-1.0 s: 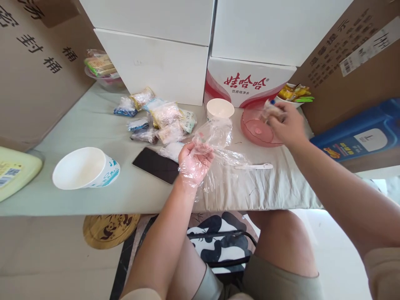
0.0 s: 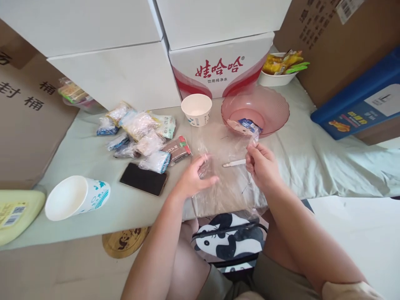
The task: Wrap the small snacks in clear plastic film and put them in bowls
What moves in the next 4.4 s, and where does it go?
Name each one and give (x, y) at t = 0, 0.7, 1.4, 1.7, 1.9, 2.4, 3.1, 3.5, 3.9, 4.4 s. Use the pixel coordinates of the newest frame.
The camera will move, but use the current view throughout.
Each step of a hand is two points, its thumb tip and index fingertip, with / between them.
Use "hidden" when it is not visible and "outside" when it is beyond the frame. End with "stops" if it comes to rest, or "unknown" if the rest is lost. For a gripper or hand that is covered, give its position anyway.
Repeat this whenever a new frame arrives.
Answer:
clear plastic film: (226, 167) (220, 162) (221, 171) (227, 179) (225, 183) (233, 181) (208, 184) (207, 193) (204, 181) (218, 168)
left hand: (215, 174)/(211, 160) (180, 153)/(173, 145) (180, 160)/(176, 162) (190, 161)/(186, 165) (199, 164)/(194, 166) (202, 160)/(197, 162) unknown
right hand: (244, 143)/(249, 151) (265, 150)/(262, 143) (260, 159)/(263, 161) (269, 146)/(258, 149) (270, 145)/(257, 149) (238, 155)/(232, 154) (232, 158)/(219, 156) (225, 173)/(223, 190) (226, 184)/(219, 182) (230, 168)/(227, 160)

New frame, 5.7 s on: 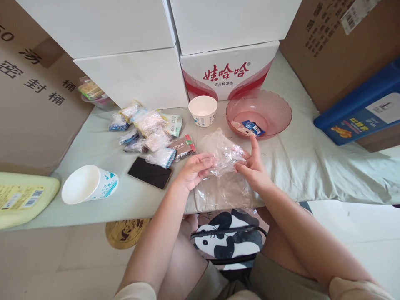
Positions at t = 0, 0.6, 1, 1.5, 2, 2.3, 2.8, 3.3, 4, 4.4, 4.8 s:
clear plastic film: (222, 165) (223, 168) (220, 164) (210, 165) (211, 159) (211, 159) (210, 162) (210, 157) (216, 173) (223, 173) (232, 170)
left hand: (214, 163)/(212, 156) (211, 165)/(213, 155) (211, 158)/(214, 156) (203, 153)/(209, 149) (199, 150)/(203, 148) (198, 151)/(203, 148) (198, 150)/(202, 149) (197, 149)/(204, 148) (209, 159)/(211, 146) (214, 170)/(220, 157) (218, 167)/(220, 163)
right hand: (234, 164)/(250, 134) (230, 161)/(231, 162) (235, 160)/(236, 150) (225, 190)/(212, 171) (234, 178)/(216, 169) (229, 177)/(219, 163) (230, 170)/(220, 160) (217, 187)/(205, 174) (239, 161)/(232, 161) (229, 165)/(230, 162) (235, 163)/(233, 159)

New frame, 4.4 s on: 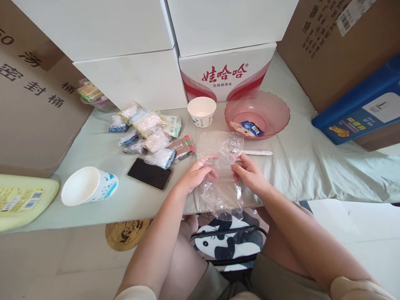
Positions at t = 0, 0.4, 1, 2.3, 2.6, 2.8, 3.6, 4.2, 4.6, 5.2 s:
clear plastic film: (222, 173) (231, 170) (226, 172) (222, 170) (223, 161) (221, 158) (225, 159) (250, 96) hidden hidden
left hand: (213, 170)/(219, 157) (217, 167)/(219, 163) (212, 161)/(212, 166) (203, 154)/(207, 163) (206, 157)/(207, 159) (205, 157)/(204, 158) (223, 161)/(217, 158) (244, 109)/(242, 109) (214, 106)/(212, 98) (225, 109)/(223, 109)
right hand: (228, 165)/(229, 162) (235, 163)/(232, 159) (242, 156)/(240, 164) (241, 158)/(238, 164) (233, 162)/(240, 154) (232, 163)/(240, 164) (229, 164)/(237, 165) (222, 172)/(223, 173) (225, 174)/(221, 176) (224, 174)/(221, 177)

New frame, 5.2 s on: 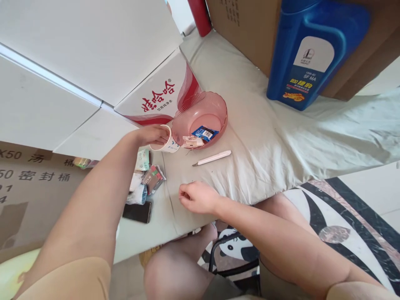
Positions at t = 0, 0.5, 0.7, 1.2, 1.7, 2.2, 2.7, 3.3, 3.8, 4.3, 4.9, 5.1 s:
red and brown snack packets: (153, 179) (159, 176) (148, 171) (165, 192) (158, 184) (181, 188) (183, 196) (181, 180) (177, 184) (180, 193) (187, 194) (187, 194)
clear plastic film: hidden (162, 178) (150, 172) (157, 187) (152, 183) (178, 186) (172, 195) (172, 183) (169, 187) (169, 199) (178, 199) (178, 203)
white craft knife: (212, 158) (212, 158) (212, 158) (208, 164) (190, 181) (206, 165) (212, 167) stops
left hand: (169, 132)/(169, 132) (160, 188)/(158, 170) (151, 182)/(145, 162) (148, 192)/(163, 178) (151, 186)/(154, 174) (185, 196)/(179, 187) (159, 187)/(159, 189) (160, 189)/(154, 180) (147, 188)/(150, 186) (143, 196)/(146, 199) (169, 191)/(171, 192) (165, 188)/(165, 191)
right hand: (183, 199)/(183, 202) (186, 197)/(188, 200) (184, 198)/(187, 201) (210, 167)/(210, 162) (190, 186)/(192, 185) (205, 170)/(205, 163) (193, 190)/(186, 187) (205, 171)/(198, 169) (200, 173)/(195, 176) (198, 191)/(198, 196) (192, 195)/(186, 182) (191, 197)/(186, 177)

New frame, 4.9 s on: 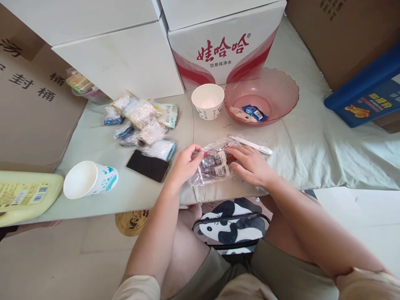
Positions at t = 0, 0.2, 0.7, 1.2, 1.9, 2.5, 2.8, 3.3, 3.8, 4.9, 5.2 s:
red and brown snack packets: (216, 163) (217, 163) (216, 171) (268, 113) (264, 107) stops
clear plastic film: (211, 164) (211, 168) (211, 154) (208, 160) (218, 159) (217, 159) (217, 160) (215, 156) (212, 170) (223, 167) (225, 188)
left hand: (204, 153)/(203, 155) (203, 148)/(200, 151) (195, 146)/(193, 149) (188, 144)/(186, 147) (186, 145)/(183, 138) (191, 170)/(188, 174) (194, 172)/(191, 176) (188, 163)/(192, 166) (190, 161)/(190, 163) (197, 152)/(196, 140) (208, 156)/(212, 147)
right hand: (230, 164)/(223, 150) (225, 167)/(225, 146) (221, 174)/(217, 167) (263, 123)/(265, 111) (242, 172)/(240, 170) (244, 173)/(244, 174) (246, 175)/(246, 177) (249, 171)/(253, 176) (239, 174)/(242, 183) (242, 199)/(233, 195) (237, 182)/(237, 160)

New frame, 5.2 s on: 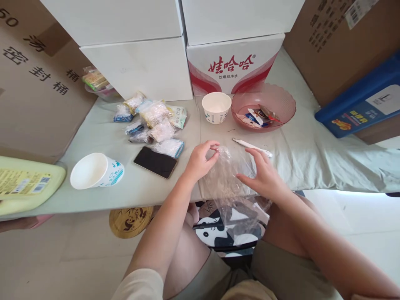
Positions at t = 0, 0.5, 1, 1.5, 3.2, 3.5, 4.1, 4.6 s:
clear plastic film: (231, 183) (225, 159) (238, 155) (224, 161) (229, 164) hidden hidden hidden
left hand: (216, 154)/(220, 147) (204, 142)/(208, 144) (218, 150)/(216, 153) (214, 147)/(207, 133) (229, 155)/(225, 153) (215, 153)/(215, 152) (213, 158)/(215, 158) (222, 179)/(218, 182)
right hand: (243, 177)/(243, 157) (233, 151)/(234, 156) (246, 156)/(248, 159) (241, 152)/(246, 140) (228, 162)/(232, 155) unknown

